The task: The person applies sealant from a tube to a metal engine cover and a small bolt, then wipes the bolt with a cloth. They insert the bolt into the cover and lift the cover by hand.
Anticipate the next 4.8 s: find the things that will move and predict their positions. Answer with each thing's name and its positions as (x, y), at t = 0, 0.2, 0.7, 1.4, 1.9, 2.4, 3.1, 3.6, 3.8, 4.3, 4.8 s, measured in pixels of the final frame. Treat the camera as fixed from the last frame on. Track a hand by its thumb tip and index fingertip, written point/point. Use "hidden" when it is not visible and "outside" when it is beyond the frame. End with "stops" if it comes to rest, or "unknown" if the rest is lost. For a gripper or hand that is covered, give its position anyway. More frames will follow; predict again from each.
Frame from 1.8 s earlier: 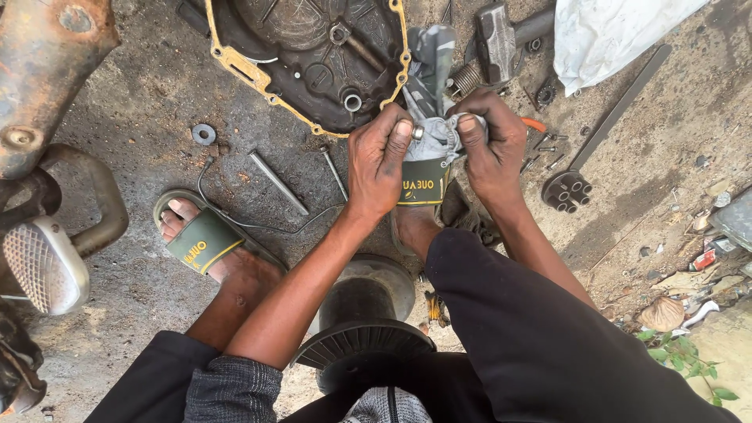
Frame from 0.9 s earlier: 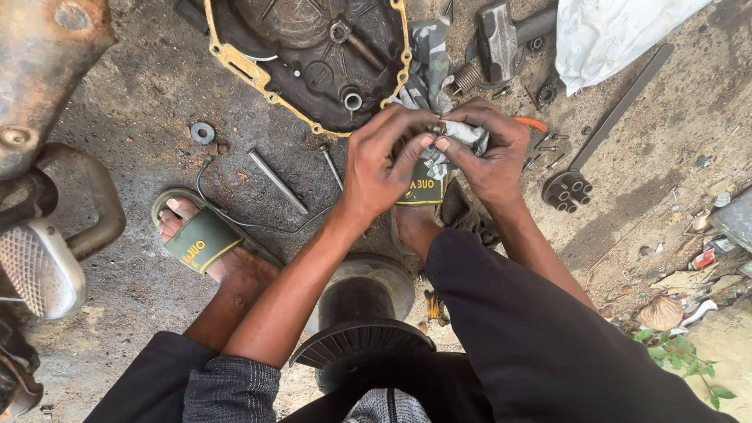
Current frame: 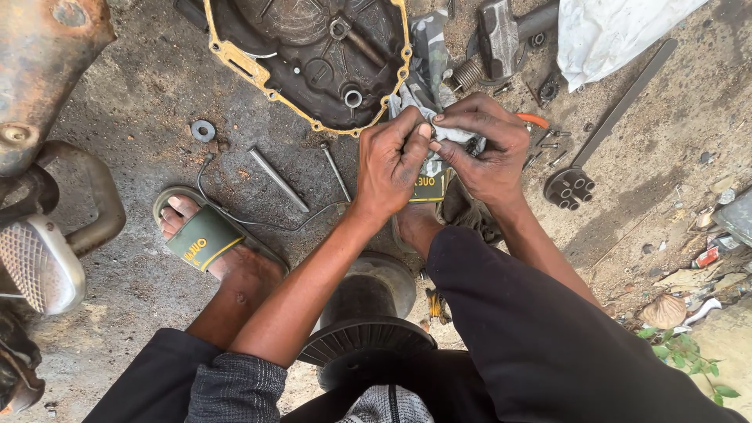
grey camouflage cloth: (432, 94) (432, 93) (466, 92) (447, 105) (443, 104) (441, 113) (455, 118) (466, 111) (462, 104) stops
small metal bolt: (431, 133) (427, 119) (429, 128) (441, 137) (448, 136) (454, 136) (502, 143) (491, 129) (476, 132) (466, 133) hidden
left hand: (428, 126)/(420, 139) (420, 116)/(422, 135) (422, 130)/(421, 145) (442, 142)/(446, 151) (438, 132)/(445, 144) (444, 136)/(437, 143) (453, 134)/(436, 129) (450, 131)/(458, 123) (457, 144)/(462, 124) (454, 140)/(455, 128) (448, 140)/(448, 129)
right hand: (427, 145)/(438, 119) (437, 144)/(446, 131) (491, 106)/(504, 96) (452, 139)/(464, 114) (450, 138)/(457, 130) (448, 147)/(450, 124) (491, 145)/(499, 133) (483, 142)/(494, 119) (474, 144)/(483, 124) (463, 147)/(469, 132) (459, 148)/(466, 133)

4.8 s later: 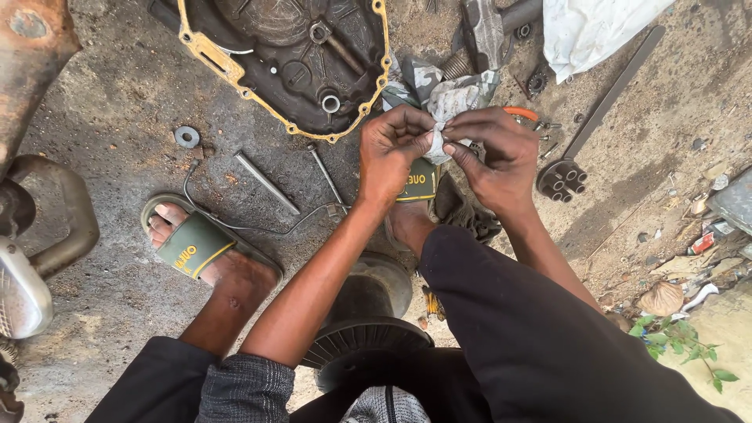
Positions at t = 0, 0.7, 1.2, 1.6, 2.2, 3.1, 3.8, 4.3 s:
grey camouflage cloth: (447, 100) (442, 98) (437, 96) (431, 100) (431, 110) (421, 114) stops
small metal bolt: hidden hidden (442, 122) (440, 150) (437, 185) (377, 81) (382, 94) (386, 87)
left hand: (434, 139)/(433, 127) (436, 137)/(430, 114) (432, 138)/(426, 105) (426, 132)/(424, 121) (405, 120)/(398, 114) (307, 55)/(306, 44) (312, 46)/(308, 42) outside
right hand: (444, 147)/(450, 132) (444, 136)/(454, 121) (440, 135)/(452, 114) (439, 139)/(437, 117) (435, 187)/(420, 149) (383, 85)/(384, 74) (389, 99)/(388, 85) (393, 95)/(392, 80)

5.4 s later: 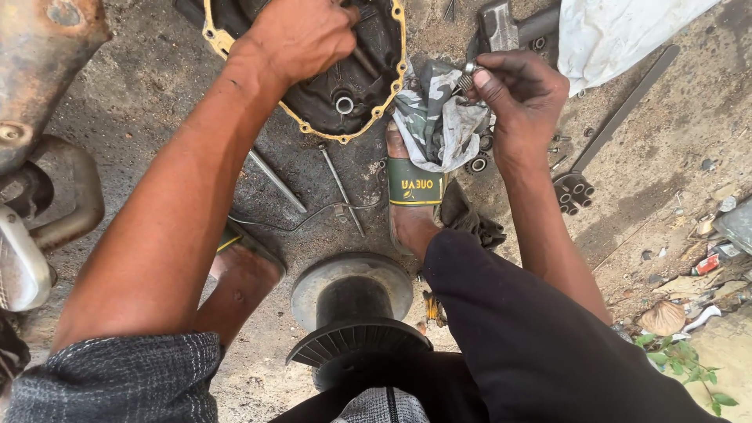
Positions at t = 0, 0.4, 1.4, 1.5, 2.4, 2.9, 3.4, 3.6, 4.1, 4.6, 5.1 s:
grey camouflage cloth: (439, 120) (439, 120) (439, 120) (439, 120) (439, 120) (439, 120) (439, 120) (439, 120) (439, 120) (421, 128) (437, 141)
small metal bolt: (471, 68) (464, 68) (450, 80) (445, 82) (313, 36) (309, 36) hidden hidden hidden hidden (328, 40)
left hand: (334, 40)/(324, 44) (333, 51)/(331, 49) (320, 25)/(322, 10) (323, 29)/(327, 21) (272, 42)/(275, 39) (288, 51)/(286, 32) (335, 32)/(318, 18) (322, 29)/(318, 13) (323, 18)/(322, 10) unknown
right hand: (475, 74)/(481, 60) (469, 75)/(477, 62) (454, 86)/(460, 73) (450, 89)/(456, 74) (319, 40)/(322, 38) (323, 49)/(316, 40) (423, 56)/(419, 34) (432, 64)/(433, 41) (428, 108)/(435, 89) (433, 131)/(451, 129) (449, 143)/(445, 143)

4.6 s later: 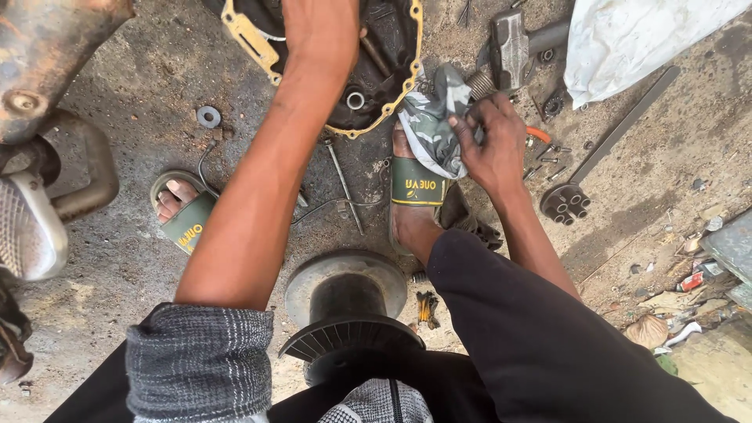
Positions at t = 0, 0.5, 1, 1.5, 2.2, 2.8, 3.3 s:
grey camouflage cloth: (436, 127) (451, 141) (459, 151) (479, 146) (489, 169) (495, 132) (493, 127)
right hand: (450, 130)/(467, 129) (462, 144)/(457, 143) (468, 159)/(442, 168) (490, 164)/(475, 173) (481, 145)/(472, 114) (463, 140)/(477, 129) (448, 106)/(445, 46)

